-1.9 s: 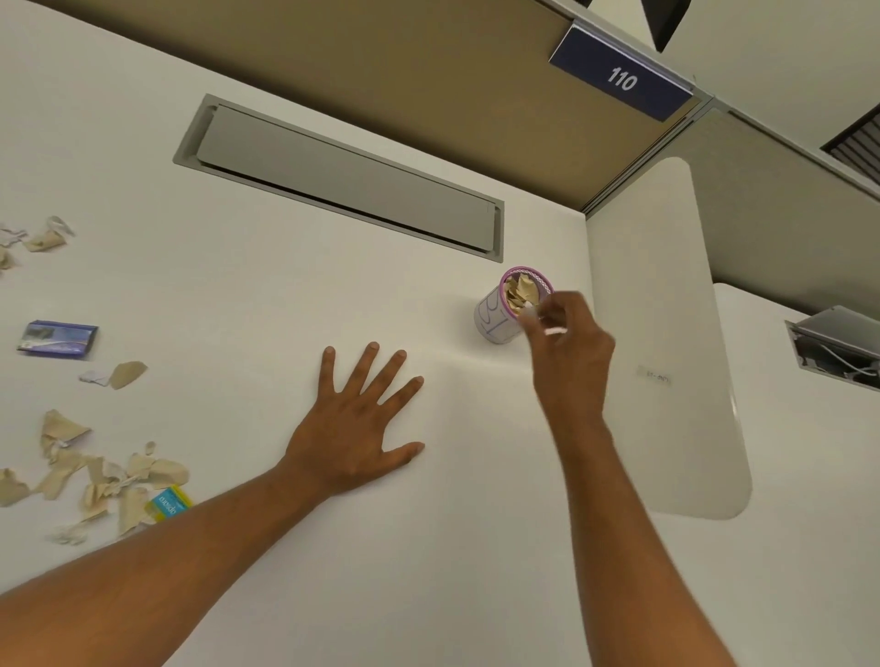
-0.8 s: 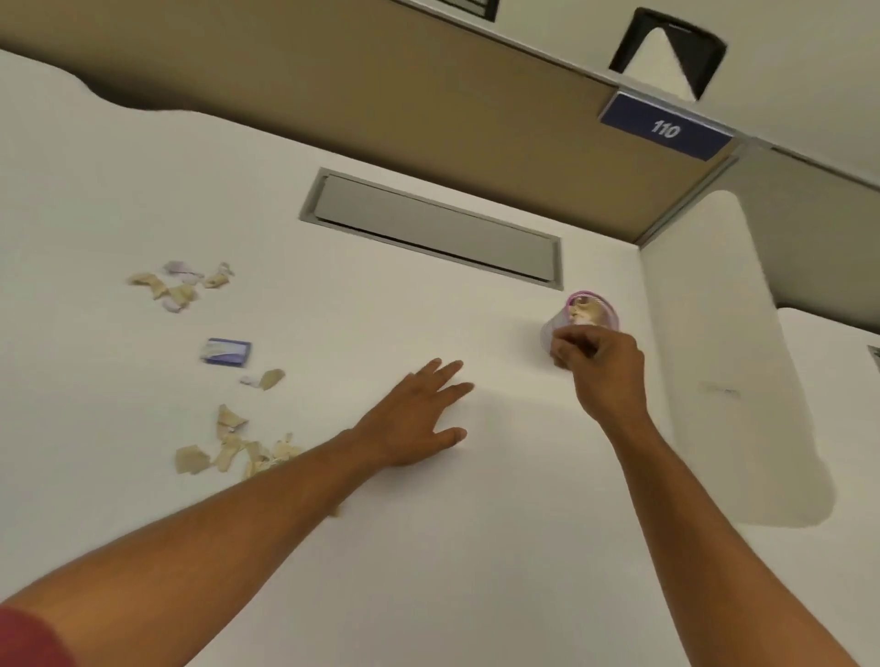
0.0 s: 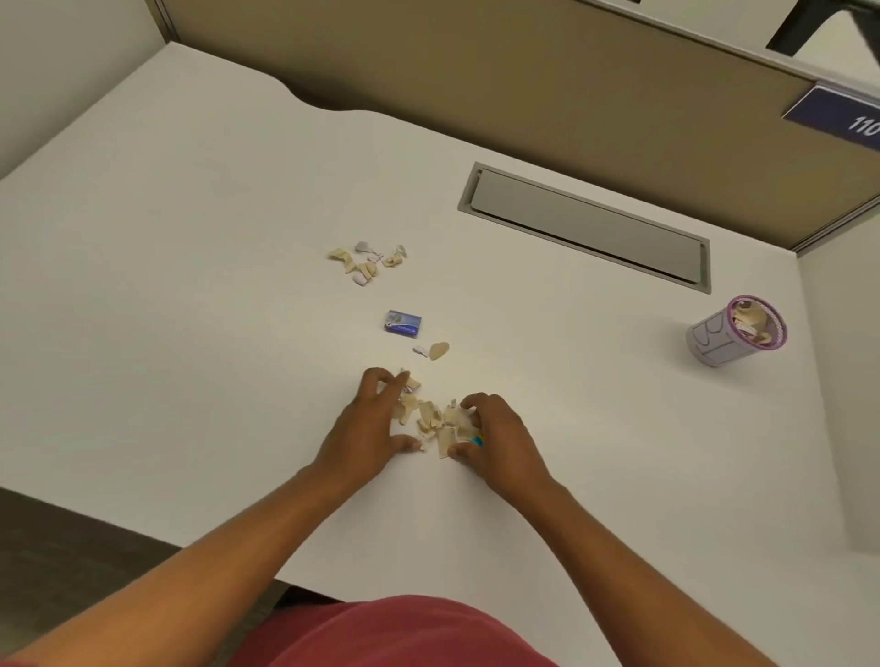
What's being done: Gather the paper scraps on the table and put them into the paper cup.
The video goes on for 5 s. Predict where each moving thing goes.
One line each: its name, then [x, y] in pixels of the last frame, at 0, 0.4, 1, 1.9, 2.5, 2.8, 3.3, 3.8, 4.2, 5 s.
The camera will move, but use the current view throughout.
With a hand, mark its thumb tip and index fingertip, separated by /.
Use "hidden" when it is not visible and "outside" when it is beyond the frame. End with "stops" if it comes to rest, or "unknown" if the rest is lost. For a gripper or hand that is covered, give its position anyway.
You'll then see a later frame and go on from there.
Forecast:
large bunch of beige paper scraps: [433, 418] [431, 405] [429, 392] [429, 394] [425, 400] [424, 391] [439, 394] [488, 378] [707, 370] [757, 311]
teal and yellow wrapper: [477, 441] [497, 451] [509, 452] stops
left hand: [420, 448]/[407, 375] [404, 427]/[400, 368] [401, 420]/[412, 370] [411, 420]/[423, 374] [403, 387]/[424, 345] [372, 393]/[387, 368] [376, 394]/[374, 353] [388, 398]/[388, 364] [537, 405]/[542, 373] [584, 381]/[582, 354]
right hand: [453, 452]/[461, 409] [464, 464]/[471, 409] [483, 446]/[476, 418] [467, 438]/[461, 436] [433, 378]/[432, 346] [445, 397]/[449, 355] [418, 388]/[427, 383] [487, 360]/[487, 364] [691, 350]/[702, 354] [762, 307]/[748, 317]

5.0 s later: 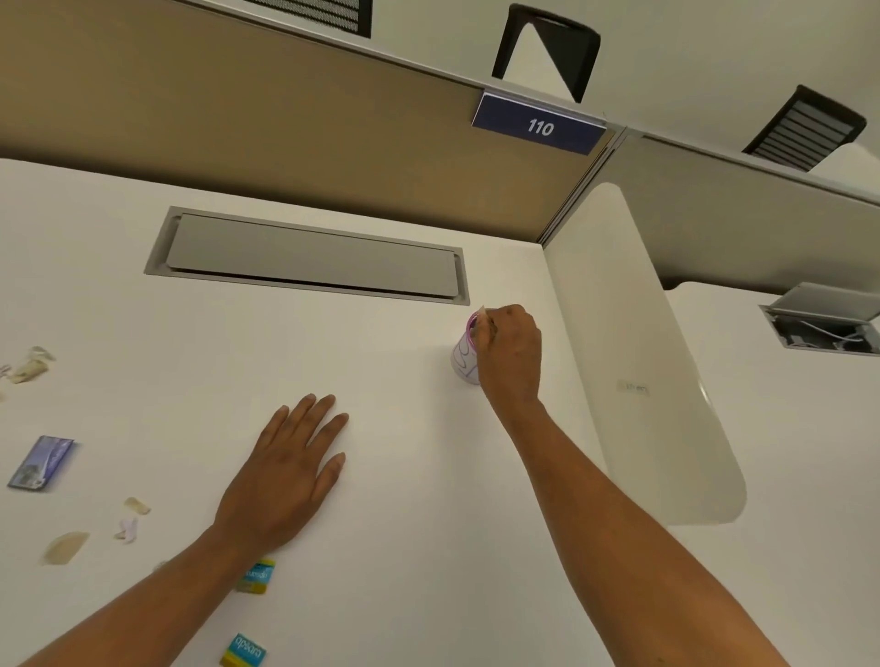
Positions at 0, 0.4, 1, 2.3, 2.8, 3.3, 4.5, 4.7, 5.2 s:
small bunch of beige and white paper scraps: [25, 367] [25, 367] [25, 367] [25, 367] [25, 367] [25, 367] [27, 394] [45, 403] [153, 521]
left hand: [335, 453]/[337, 416] [336, 454]/[338, 416] [337, 452]/[339, 415] [309, 449]/[324, 414] [49, 571]/[36, 525] [1, 561]/[25, 506] outside outside [69, 547]/[85, 517]
right hand: [493, 320]/[486, 331] [514, 323]/[513, 321] [504, 321]/[503, 326] [501, 333]/[494, 326] [190, 588]/[203, 511] [137, 528]/[142, 490] outside [21, 399]/[18, 400] [136, 524]/[122, 516]

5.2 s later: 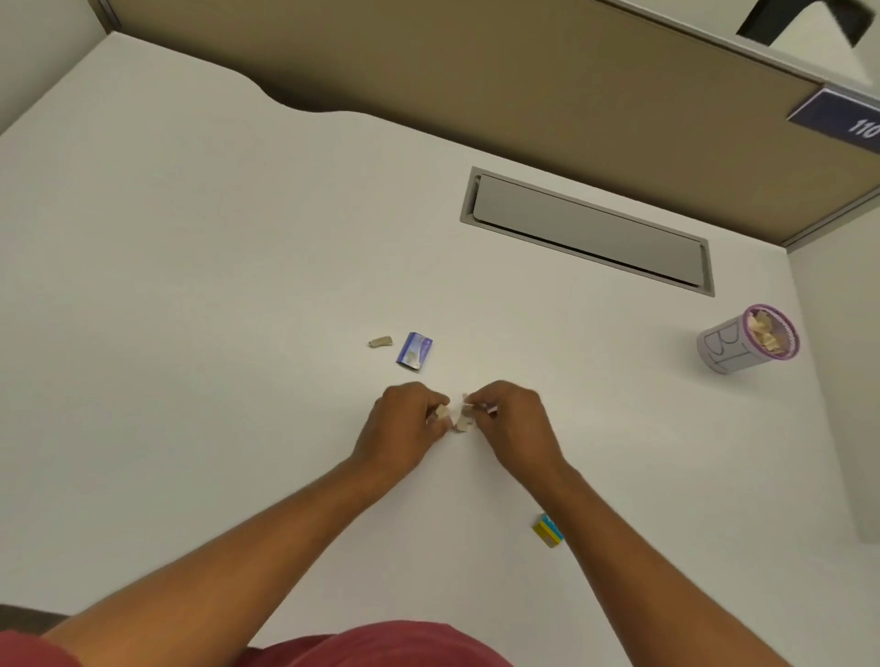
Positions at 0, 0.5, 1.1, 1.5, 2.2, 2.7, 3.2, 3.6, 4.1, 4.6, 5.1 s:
small bunch of beige and white paper scraps: [458, 415] [454, 420] [456, 424] [433, 435] [448, 416] [501, 420] [768, 364] [762, 327] [767, 332] [751, 329] [757, 330]
left hand: [447, 415]/[448, 398] [380, 342]/[379, 320] [422, 404]/[430, 396] [382, 419]/[384, 378] [382, 417]/[383, 376] [379, 419]/[382, 379] [547, 412]/[545, 379] [599, 396]/[586, 350] [596, 397]/[588, 346] [597, 394]/[589, 343] [565, 352]/[566, 329]
right hand: [479, 413]/[468, 404] [492, 395]/[477, 377] [507, 421]/[491, 400] [397, 455]/[435, 394] [449, 454]/[423, 416] [501, 426]/[491, 427] [763, 366]/[750, 356] [778, 338]/[755, 328] [778, 332]/[771, 325] [761, 339]/[749, 333] [767, 336]/[765, 333]

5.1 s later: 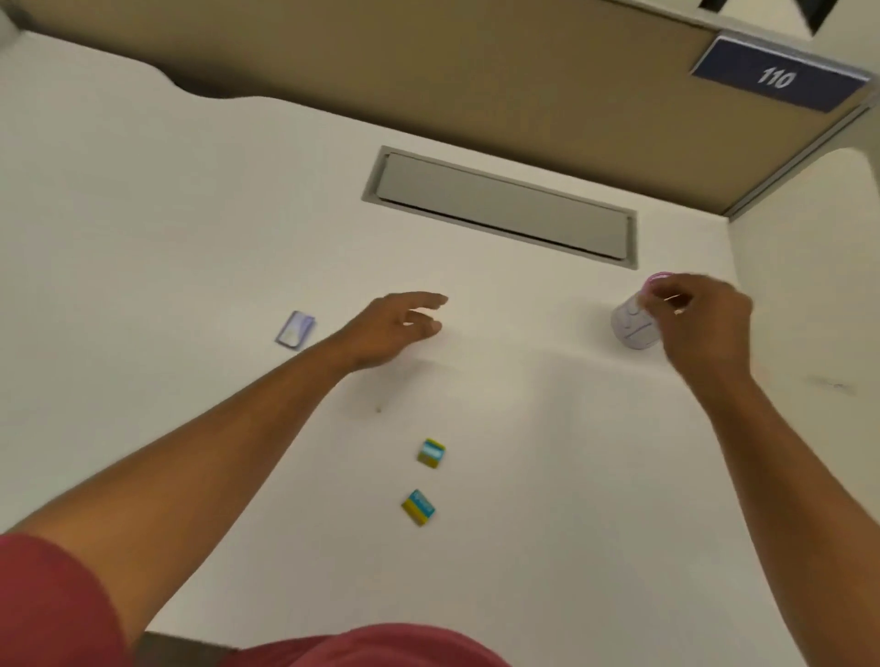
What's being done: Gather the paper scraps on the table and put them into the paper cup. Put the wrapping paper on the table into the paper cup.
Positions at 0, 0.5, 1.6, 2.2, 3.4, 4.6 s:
teal and yellow wrapper: [432, 452] [432, 449] [370, 394] [535, 343] [671, 305] [675, 313]
left hand: [437, 325]/[445, 303] [361, 425]/[358, 413] [370, 394]/[366, 389] [534, 347]/[526, 341] [680, 288]/[663, 278] [426, 346]/[438, 323]
right hand: [644, 301]/[643, 298] [416, 458]/[423, 434] [441, 410]/[428, 402] [670, 314]/[705, 319] [615, 405]/[610, 380] [600, 410]/[606, 385]

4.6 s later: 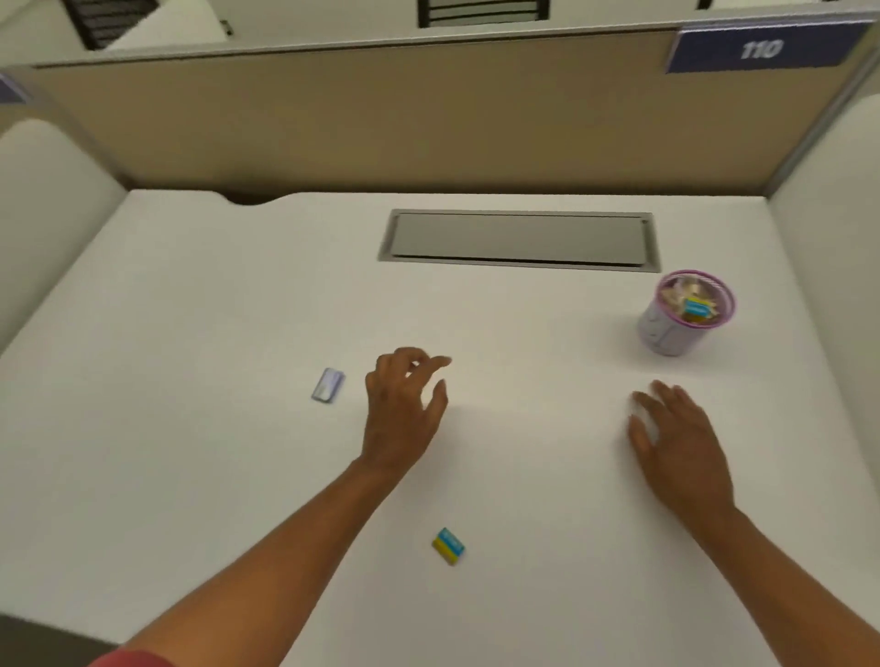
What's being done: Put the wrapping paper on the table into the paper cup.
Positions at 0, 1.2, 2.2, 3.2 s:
blue wrapper: [327, 385] [451, 367] [696, 289] [706, 291]
teal and yellow wrapper: [448, 546] [603, 393] [716, 293] hidden
left hand: [435, 384]/[444, 361] [448, 378]/[443, 363] [691, 301]/[687, 288] [695, 319]/[680, 302]
right hand: [637, 427]/[641, 399] [598, 397]/[615, 406] [777, 298]/[744, 297] [639, 451]/[666, 407]

